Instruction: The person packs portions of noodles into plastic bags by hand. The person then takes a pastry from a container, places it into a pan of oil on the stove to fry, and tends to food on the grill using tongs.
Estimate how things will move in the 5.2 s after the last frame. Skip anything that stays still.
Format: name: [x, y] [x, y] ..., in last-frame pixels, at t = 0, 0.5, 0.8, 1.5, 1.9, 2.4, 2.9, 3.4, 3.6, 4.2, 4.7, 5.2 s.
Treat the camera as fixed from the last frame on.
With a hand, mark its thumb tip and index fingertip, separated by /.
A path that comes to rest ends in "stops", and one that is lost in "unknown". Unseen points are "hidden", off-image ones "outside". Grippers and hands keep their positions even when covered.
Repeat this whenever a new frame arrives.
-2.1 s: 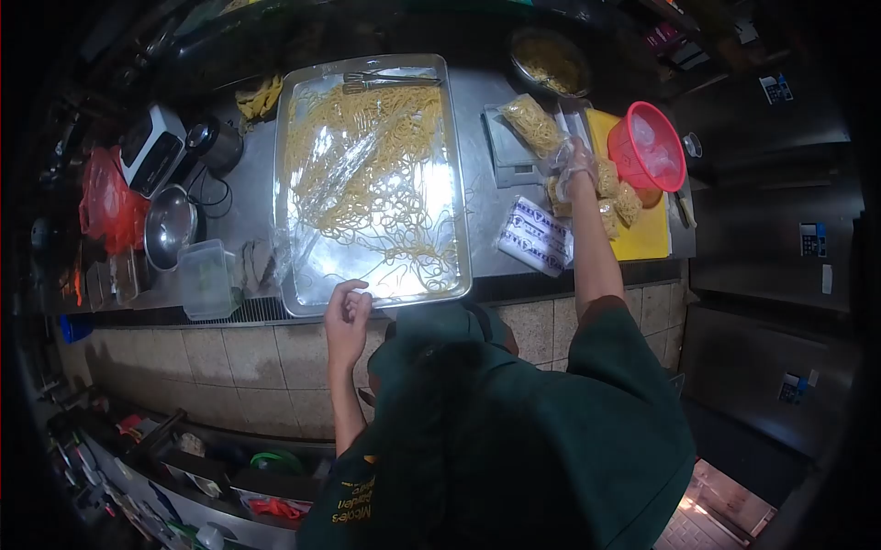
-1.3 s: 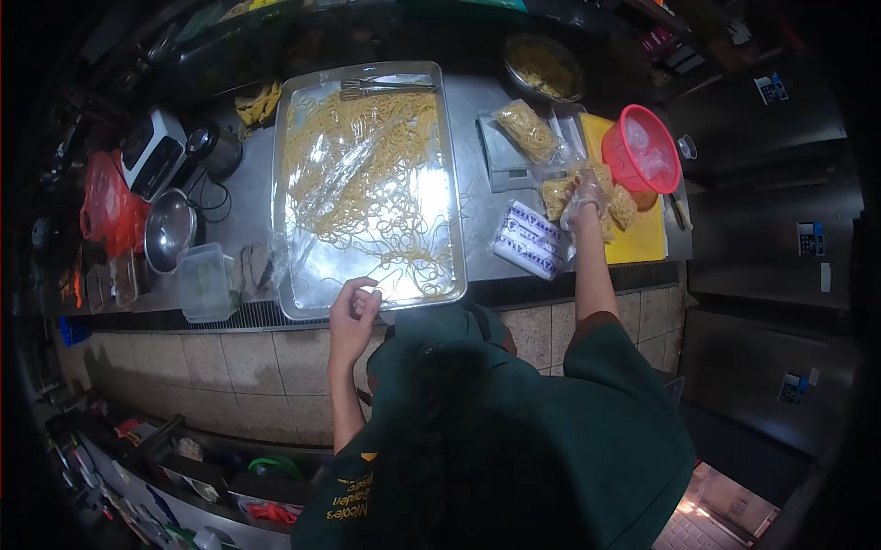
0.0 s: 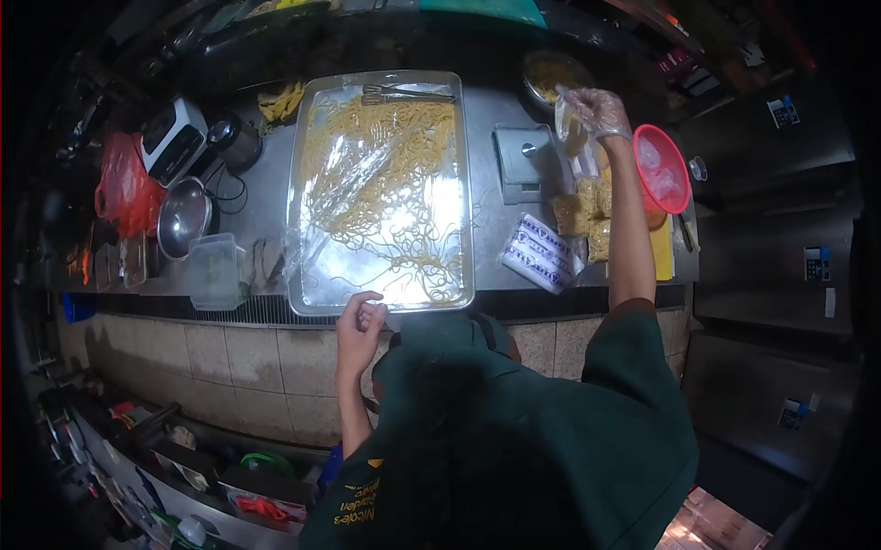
clear bag of noodles: [573, 131] [538, 150] [519, 159] [518, 158] [520, 158] [520, 158] [516, 154] [378, 263] [365, 295] [348, 293] [351, 293] [344, 294]
left hand: [381, 308]/[380, 300] [379, 307]/[377, 299] [384, 308]/[382, 300] [384, 309]/[382, 301] [386, 306]/[384, 299] [389, 306]/[388, 297] [391, 306]/[388, 298] [373, 272]/[386, 268] [355, 284]/[364, 292] [343, 302]/[348, 311] [350, 309]/[346, 304] [333, 300]/[329, 299]
right hand: [571, 101]/[570, 97] [546, 140]/[556, 142] [527, 147]/[540, 141] [538, 128]/[545, 131] [577, 149]/[570, 153] [574, 171]/[567, 175] [504, 177]/[510, 168] [407, 244]/[401, 238] [378, 302]/[376, 296] [480, 230]/[475, 212] [460, 236]/[459, 229] [424, 285]/[423, 270]

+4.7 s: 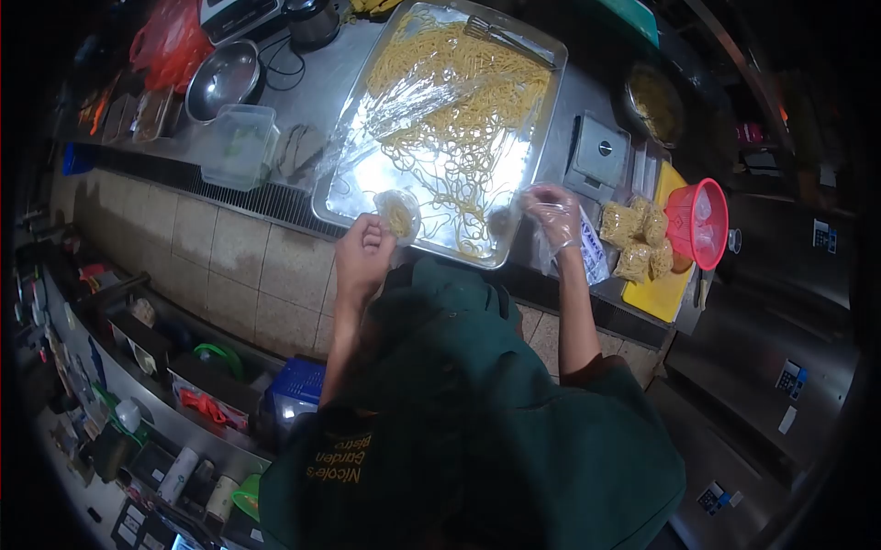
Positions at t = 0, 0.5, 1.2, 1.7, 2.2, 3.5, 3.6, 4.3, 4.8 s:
clear bag of noodles: [396, 216] [387, 213] [394, 211] [423, 201] [423, 198] [399, 205] [400, 203] [411, 208] [409, 206]
small clump of noodle strands: hidden [463, 229] [468, 233] [501, 208] [501, 167] hidden hidden hidden hidden
left hand: [388, 232]/[385, 225] [373, 216]/[367, 213] [385, 204]/[383, 211] [420, 189]/[414, 193] [414, 195]/[409, 186] [387, 196]/[384, 193] [388, 194]/[386, 192] [401, 199]/[397, 197] [397, 205]/[396, 200]
right hand: [524, 202]/[525, 194] [462, 233]/[467, 218] [471, 246]/[471, 224] [501, 214]/[500, 203] [515, 207]/[511, 162] [461, 224]/[463, 191] [453, 233]/[454, 201] [435, 199]/[442, 190] [466, 224]/[464, 196]

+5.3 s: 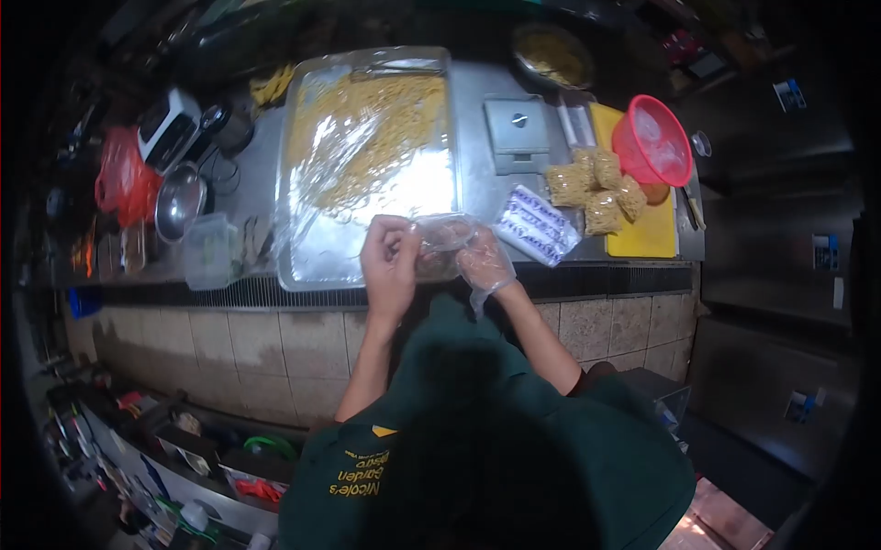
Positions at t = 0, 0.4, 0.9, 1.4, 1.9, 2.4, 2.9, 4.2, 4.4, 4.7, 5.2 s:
clear bag of noodles: [438, 247] [534, 206] [559, 216] [555, 214] [545, 210] [565, 214] [573, 231] [546, 220] [544, 217] [535, 221] [537, 189]
left hand: [415, 230]/[410, 230] [530, 221]/[527, 190] [550, 249]/[557, 235] [544, 250]/[551, 239] [548, 251]/[546, 232] [554, 224]/[557, 213] [565, 225]/[569, 218] [544, 196]/[532, 198] [534, 194]/[520, 196] [528, 194]/[513, 195] [500, 194]/[495, 194]
right hand: [447, 244]/[436, 230] [549, 222]/[532, 201] [587, 237]/[589, 219] [577, 241]/[579, 226] [569, 236]/[565, 227] [581, 219]/[585, 212] [583, 257]/[569, 207] [557, 246]/[561, 233] [569, 235]/[573, 212] [554, 225]/[541, 204] [543, 185]/[541, 179]

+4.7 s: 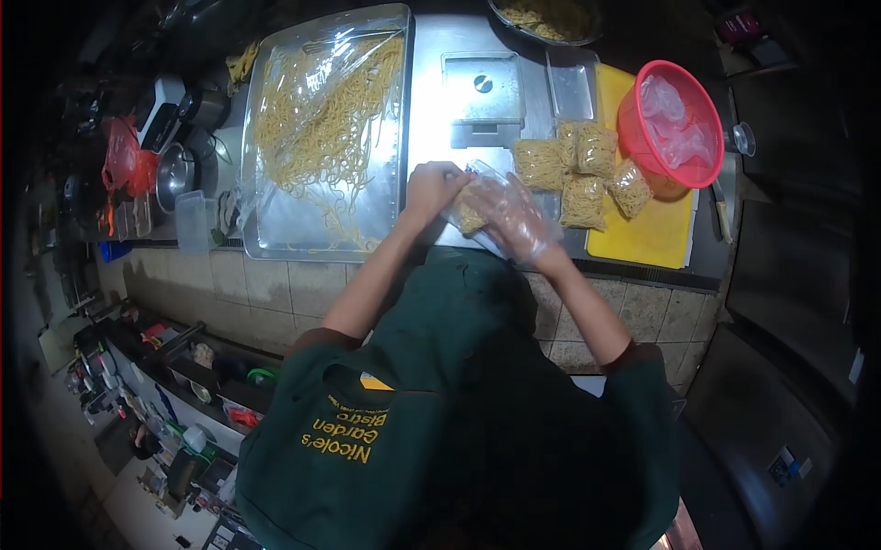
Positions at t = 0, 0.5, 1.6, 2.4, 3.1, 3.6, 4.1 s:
clear bag of noodles: [472, 212] [490, 169] [484, 83] [494, 84] [538, 215] [631, 246] [664, 219]
left hand: [473, 177]/[459, 176] [439, 175]/[438, 173] [448, 184]/[448, 177] [481, 76]/[485, 52] [542, 197]/[551, 187] [585, 234]/[595, 198] [587, 284]/[603, 250]
right hand: [491, 220]/[470, 195] [494, 167]/[498, 158] [516, 217]/[523, 196] [490, 111]/[530, 95] [540, 210]/[561, 194] [662, 250]/[661, 241] [706, 200]/[718, 210]

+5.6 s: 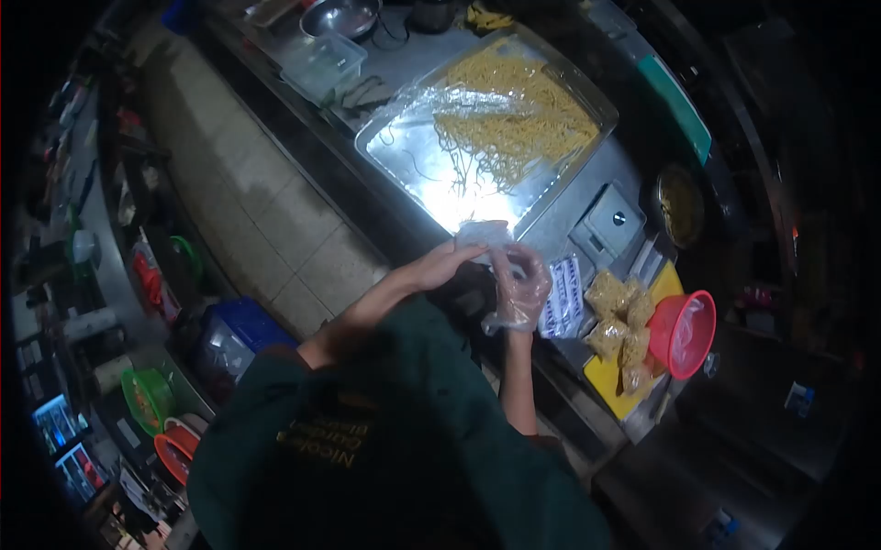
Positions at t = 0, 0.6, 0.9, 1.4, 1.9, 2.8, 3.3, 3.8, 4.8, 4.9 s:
empty clear plastic bag: [483, 239] [404, 215] [392, 221] [388, 230] [408, 216] [454, 188] [409, 166] [395, 157] [370, 173] [371, 166]
pile of loose yellow noodles: [512, 117] [512, 117] [512, 117] [512, 117] [512, 102] [531, 128] [506, 95] [494, 133] stops
left hand: [481, 246]/[496, 229] [379, 234]/[376, 219] [374, 227]/[375, 217] [366, 228]/[370, 219] [381, 219]/[391, 200] [433, 192]/[436, 167] [393, 175]/[399, 145] [380, 161]/[390, 136] [347, 186]/[353, 160] [350, 179]/[354, 152]
right hand: [493, 256]/[511, 243] [431, 221]/[434, 214] [389, 248]/[382, 242] [462, 229]/[473, 216] [485, 102]/[519, 80] [519, 168]/[526, 159] [554, 105]/[563, 83] [507, 156]/[515, 140] [455, 104]/[463, 98] [456, 126]/[458, 119]

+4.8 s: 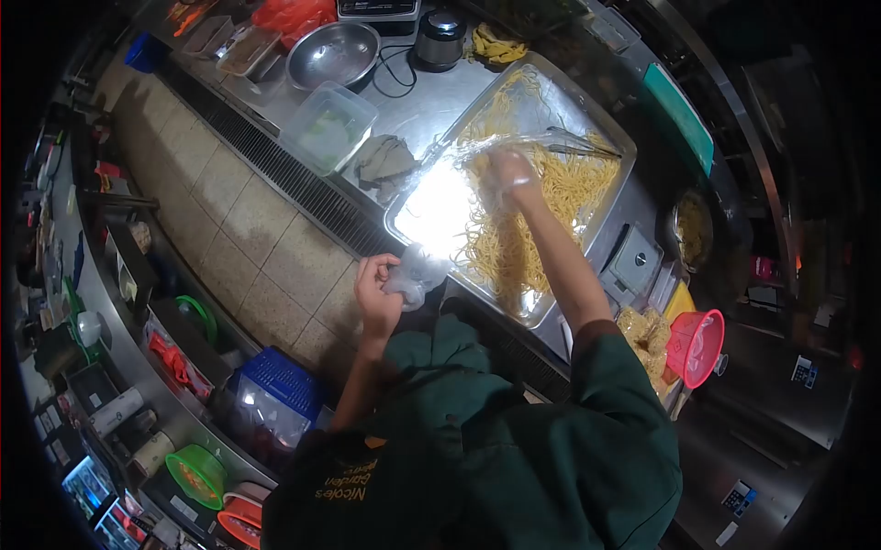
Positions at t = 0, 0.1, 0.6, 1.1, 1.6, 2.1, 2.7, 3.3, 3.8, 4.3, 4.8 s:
empty clear plastic bag: [417, 274] [418, 269] [438, 256] [440, 245] [440, 248] [487, 248] [465, 276] [461, 266] [477, 244] [493, 244] [498, 244]
pile of loose yellow noodles: [530, 206] [532, 209] [532, 235] [544, 236] [539, 223] [554, 222] [554, 222] [544, 223] [557, 236] stops
handful of yellow noodles: hidden hidden hidden hidden hidden hidden hidden [522, 268] [574, 259] [641, 265] [681, 262]
left hand: [394, 288]/[398, 262] [396, 282]/[398, 256] [423, 253]/[430, 224] [423, 240]/[426, 214] [418, 243]/[423, 222] [473, 265]/[474, 255] [456, 270]/[463, 254] [452, 252]/[443, 245] [471, 247]/[456, 228] [485, 241]/[474, 240] [486, 239]/[475, 224]
right hand: [486, 168]/[491, 158] [490, 196]/[490, 185] [569, 209]/[574, 193] [628, 223]/[629, 200] [552, 251]/[559, 234] [498, 263]/[510, 253] [482, 285]/[488, 277] [523, 274]/[532, 255] [582, 274]/[587, 250] [647, 287]/[668, 246] [703, 320]/[725, 236]

